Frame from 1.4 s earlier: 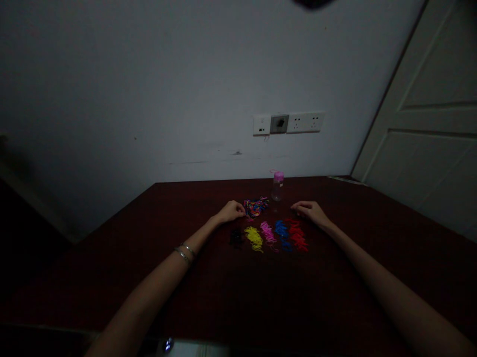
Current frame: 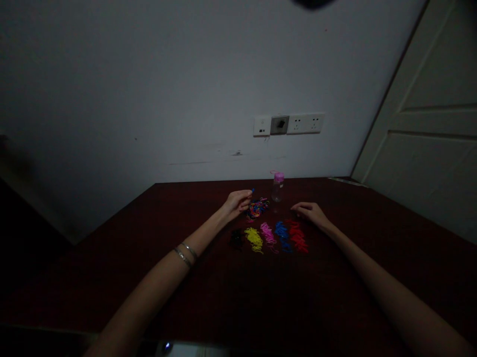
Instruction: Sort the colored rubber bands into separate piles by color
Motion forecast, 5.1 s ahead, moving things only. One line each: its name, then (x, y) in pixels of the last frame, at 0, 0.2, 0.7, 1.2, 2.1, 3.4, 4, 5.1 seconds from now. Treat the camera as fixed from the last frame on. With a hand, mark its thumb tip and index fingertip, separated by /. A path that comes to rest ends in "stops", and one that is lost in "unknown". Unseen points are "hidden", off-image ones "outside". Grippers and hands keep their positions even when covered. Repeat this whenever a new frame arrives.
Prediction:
blue rubber band: (253, 191) (268, 203) (280, 224) hidden hidden hidden hidden hidden
left hand: (253, 194)/(251, 196) (266, 206)/(266, 208) (277, 228)/(278, 228) (278, 230)/(280, 225) (228, 193)/(227, 197) (224, 194)/(224, 198) (224, 194)/(223, 198) (229, 201)/(229, 203)
right hand: (295, 209)/(292, 211) (295, 209)/(292, 211) (295, 209)/(292, 211) (295, 209)/(292, 211) (295, 209)/(292, 211) (258, 221)/(255, 221) (262, 217)/(261, 219) (290, 213)/(288, 214)

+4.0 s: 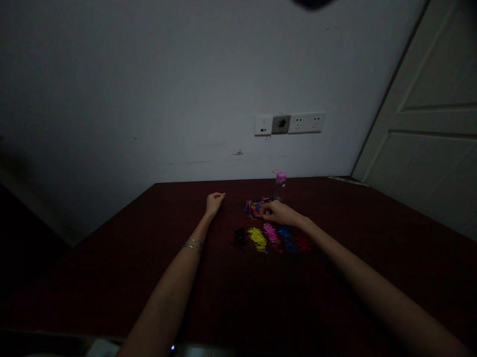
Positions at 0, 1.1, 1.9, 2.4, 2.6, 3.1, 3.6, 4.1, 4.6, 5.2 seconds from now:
pink rubber band: hidden hidden (250, 213) (255, 209) (265, 212) (270, 226) hidden hidden hidden hidden
left hand: (225, 194)/(224, 198) (230, 200)/(230, 202) (249, 217)/(250, 218) (253, 209)/(254, 211) (265, 213)/(264, 214) (267, 227)/(269, 228) (252, 209)/(251, 211) (234, 199)/(234, 201) stops
right hand: (264, 217)/(263, 219) (291, 212)/(290, 214) (294, 214)/(291, 214) (294, 214)/(291, 214) (294, 214)/(290, 214) (293, 214)/(290, 213) (292, 214)/(290, 214) (292, 214)/(290, 214) (280, 210)/(278, 209) (275, 208)/(273, 209)

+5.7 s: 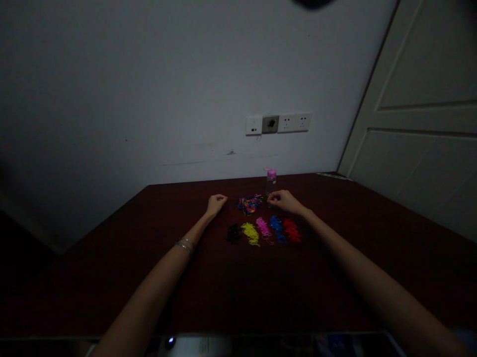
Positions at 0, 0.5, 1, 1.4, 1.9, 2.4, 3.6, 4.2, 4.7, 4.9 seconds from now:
black rubber band: (266, 201) (241, 218) (235, 226) hidden hidden hidden hidden hidden hidden hidden
blue rubber band: hidden hidden hidden hidden hidden hidden (238, 203) (238, 203) (242, 200) (256, 204)
left hand: (227, 198)/(227, 201) (228, 197)/(228, 201) (228, 197)/(228, 201) (227, 197)/(228, 201) (227, 198)/(228, 200) (229, 202)/(230, 203) (235, 205)/(236, 205) (235, 205)/(236, 205) (240, 203)/(241, 203) (252, 204)/(253, 205)
right hand: (270, 202)/(269, 204) (247, 218)/(245, 220) (240, 224)/(238, 224) (259, 204)/(259, 208) (280, 197)/(278, 202) (279, 199)/(278, 206) stops

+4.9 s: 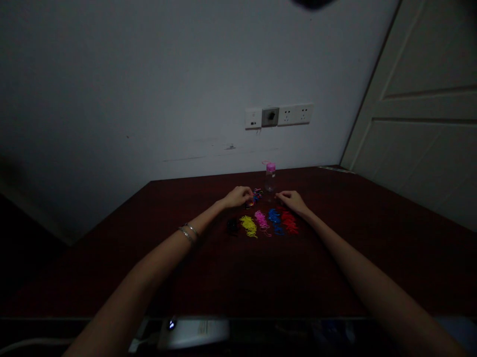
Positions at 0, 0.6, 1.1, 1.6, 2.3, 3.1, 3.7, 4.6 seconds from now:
blue rubber band: (255, 197) (272, 211) (274, 214) hidden hidden hidden hidden hidden
left hand: (252, 197)/(252, 198) (269, 213)/(271, 215) (271, 215)/(272, 215) (227, 188)/(228, 194) (217, 189)/(220, 192) stops
right hand: (277, 194)/(276, 200) (277, 194)/(276, 200) (277, 194)/(276, 200) (277, 195)/(276, 201) (273, 200)/(271, 201) (262, 195)/(262, 196) (267, 189)/(267, 190) (262, 189)/(261, 188)

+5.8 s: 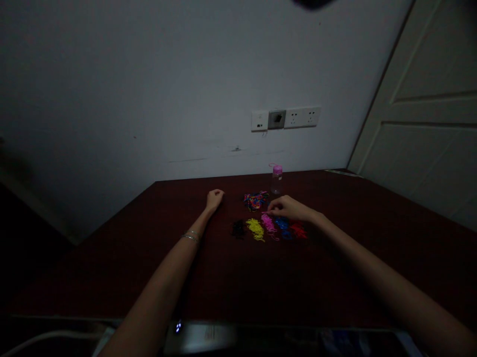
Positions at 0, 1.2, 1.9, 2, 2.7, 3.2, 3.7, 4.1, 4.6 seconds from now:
black rubber band: hidden (243, 199) (241, 199) (239, 198) (236, 223) hidden hidden hidden hidden
left hand: (222, 193)/(225, 194) (241, 201)/(240, 199) (238, 199)/(239, 200) (236, 198)/(238, 199) (231, 221)/(235, 223) (226, 196)/(226, 199) unknown
right hand: (270, 213)/(269, 215) (290, 205)/(289, 206) (291, 206)/(289, 207) (291, 206)/(289, 207) (291, 206)/(289, 207) (291, 205)/(289, 207) (290, 204)/(288, 205) (272, 205)/(273, 205) (272, 205)/(271, 205)

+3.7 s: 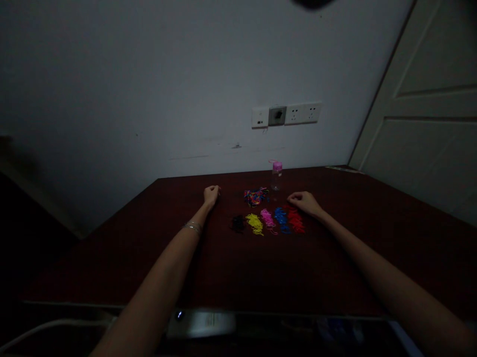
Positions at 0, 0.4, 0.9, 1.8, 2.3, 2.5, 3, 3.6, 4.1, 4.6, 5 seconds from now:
blue rubber band: hidden hidden (268, 200) (269, 196) (273, 187) (275, 189) (281, 210) hidden hidden hidden hidden
right hand: (289, 200)/(287, 201) (271, 201)/(272, 200) (272, 200)/(271, 201) (272, 198)/(271, 198) (277, 187)/(277, 189) (280, 190)/(279, 193) (285, 210)/(282, 212) (285, 196)/(287, 201) (287, 191)/(288, 198) stops

